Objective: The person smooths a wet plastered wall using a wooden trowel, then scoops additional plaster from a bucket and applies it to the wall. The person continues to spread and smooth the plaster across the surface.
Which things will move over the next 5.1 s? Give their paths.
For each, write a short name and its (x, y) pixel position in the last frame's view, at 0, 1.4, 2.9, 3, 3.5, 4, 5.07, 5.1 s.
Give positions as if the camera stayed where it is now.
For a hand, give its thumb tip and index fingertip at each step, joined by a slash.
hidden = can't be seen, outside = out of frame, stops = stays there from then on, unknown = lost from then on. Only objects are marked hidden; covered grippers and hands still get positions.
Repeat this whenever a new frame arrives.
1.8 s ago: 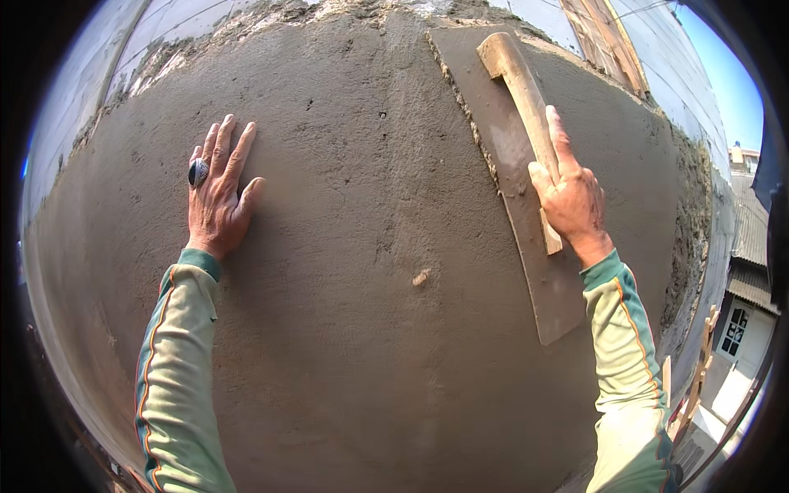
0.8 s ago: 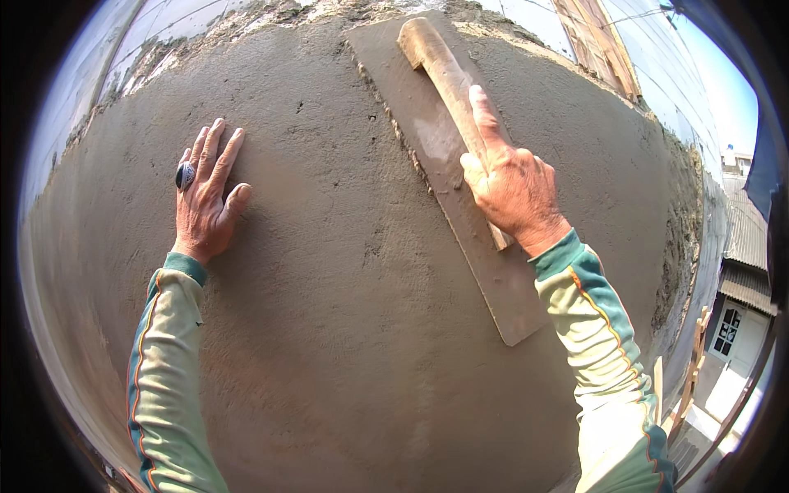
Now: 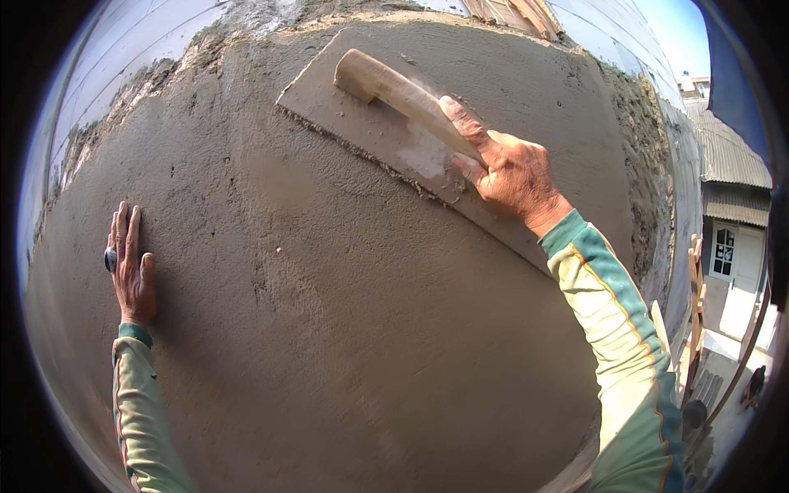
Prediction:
long wooden plastering float: (425, 142) (392, 240) (428, 308) (464, 291) (362, 236) (551, 325) (574, 240) (567, 248)
left hand: (151, 255)/(134, 210) (145, 253)/(128, 205) (153, 252)/(132, 206) (165, 246)/(142, 202) (145, 255)/(128, 209) unknown
right hand: (459, 162)/(448, 106) (407, 282)/(417, 206) (470, 356)/(472, 318) (490, 338)/(508, 293) (401, 283)/(387, 217) (555, 333)/(579, 313) (587, 216)/(606, 201) (578, 226)/(599, 209)

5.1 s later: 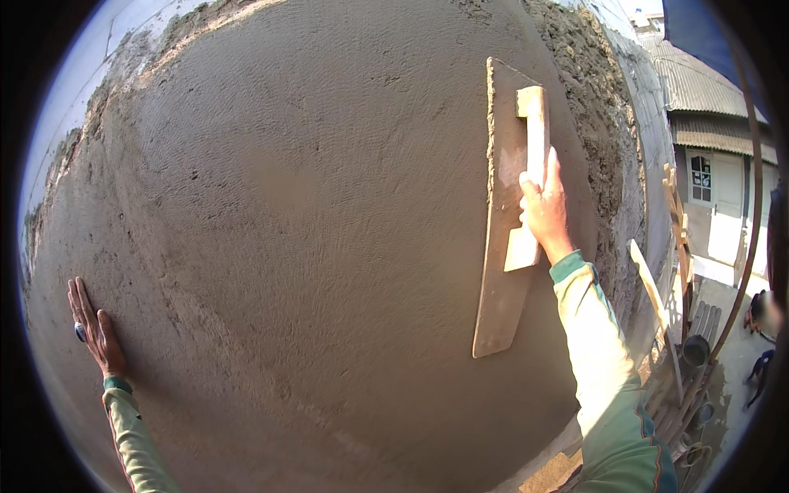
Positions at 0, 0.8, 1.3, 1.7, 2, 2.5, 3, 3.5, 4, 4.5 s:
long wooden plastering float: (514, 203) (335, 299) (515, 238) (231, 219) (215, 127) (392, 296) (181, 188) (384, 176) (178, 234) (227, 232)
left hand: (102, 311)/(77, 280) (103, 310)/(79, 278) (109, 306)/(81, 278) (115, 305)/(87, 278) (120, 298)/(91, 271) (120, 294)/(90, 267) (115, 304)/(89, 275) stops
right hand: (522, 177)/(548, 152) (383, 349)/(362, 303) (527, 212)/(552, 185) (218, 192)/(223, 123) (174, 99)/(195, 57) (400, 323)/(425, 276) (167, 161)/(161, 104) (376, 128)/(400, 98) (164, 226)/(165, 168) (239, 231)/(211, 156)

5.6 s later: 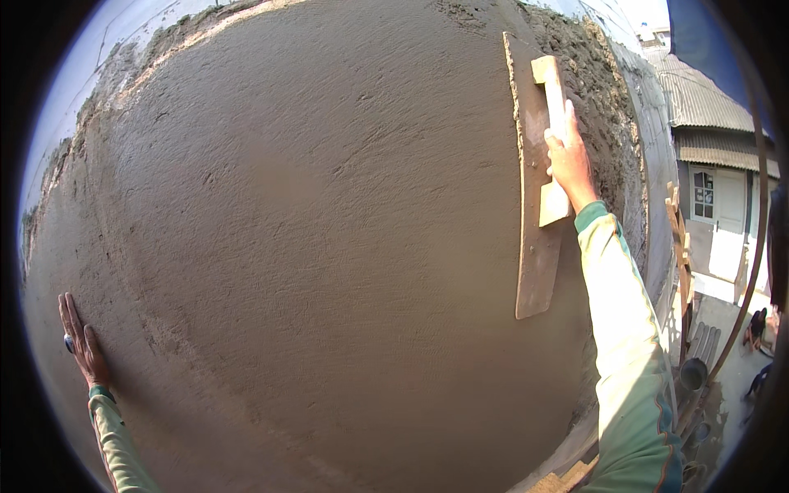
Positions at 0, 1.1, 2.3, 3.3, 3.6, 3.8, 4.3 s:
long wooden plastering float: (541, 166) (538, 101) (531, 125) (541, 80) (556, 176) (534, 115) (534, 119)
left hand: (86, 325)/(67, 295) (123, 349)/(101, 343) (130, 355)/(105, 350) (131, 354)/(106, 347) (136, 352)/(110, 346) (132, 355)/(106, 347) (129, 354)/(104, 348)
right hand: (549, 133)/(568, 105) (541, 63)/(548, 32) (535, 114)/(544, 70) (531, 39)/(537, 13) (566, 166)/(579, 130) (537, 87)/(546, 52) (539, 86)/(547, 52)

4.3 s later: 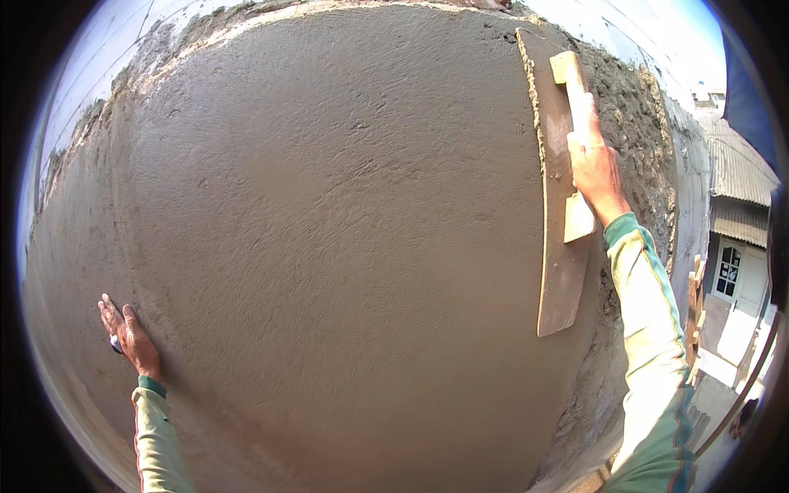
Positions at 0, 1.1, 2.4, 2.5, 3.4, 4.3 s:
long wooden plastering float: (563, 173) (510, 179) (566, 132) (574, 162) (567, 262) (564, 257)
right hand: (575, 137)/(591, 100) (532, 185)/(537, 136) (568, 82)/(579, 49) (581, 122)/(596, 90) (570, 257)/(597, 219) (572, 251)/(600, 211)

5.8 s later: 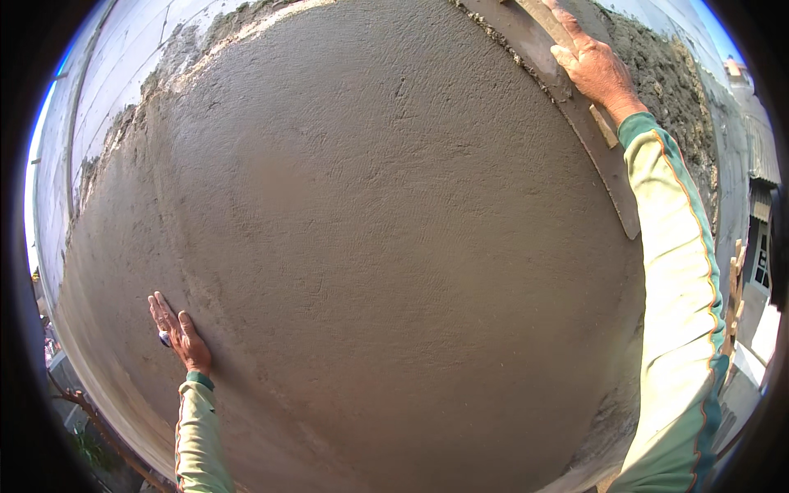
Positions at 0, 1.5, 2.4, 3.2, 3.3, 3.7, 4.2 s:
long wooden plastering float: (570, 74) (354, 94) (545, 260) (262, 228) (241, 170) (293, 289) (583, 242)
left hand: (182, 313)/(156, 293) (224, 418)/(201, 399) (252, 478)/(230, 465) (246, 491)/(211, 461) (249, 486)/(213, 453) outside/(196, 470) (230, 462)/(200, 432)
right hand: (558, 50)/(553, 8) (384, 82)/(337, 52) (557, 258)/(601, 218) (282, 234)/(251, 165) (228, 150)/(209, 87) (361, 339)/(299, 300) (604, 219)/(639, 185)

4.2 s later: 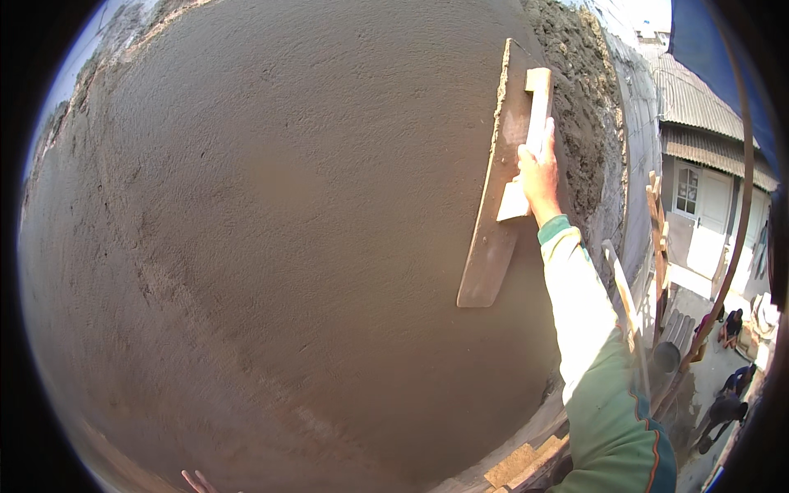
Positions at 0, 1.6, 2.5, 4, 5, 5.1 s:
long wooden plastering float: (508, 173) (365, 328) hidden (500, 482) (547, 468) (550, 469)
small rounded metal trowel: hidden hidden (589, 478) (584, 482) outside outside
left hand: (240, 487)/(195, 466) (231, 395)/(175, 354) (368, 410)/(333, 377) outside/(478, 482) (542, 466)/(541, 463) (545, 466)/(544, 464)
right hand: (524, 150)/(551, 121) (402, 368)/(392, 332) unknown

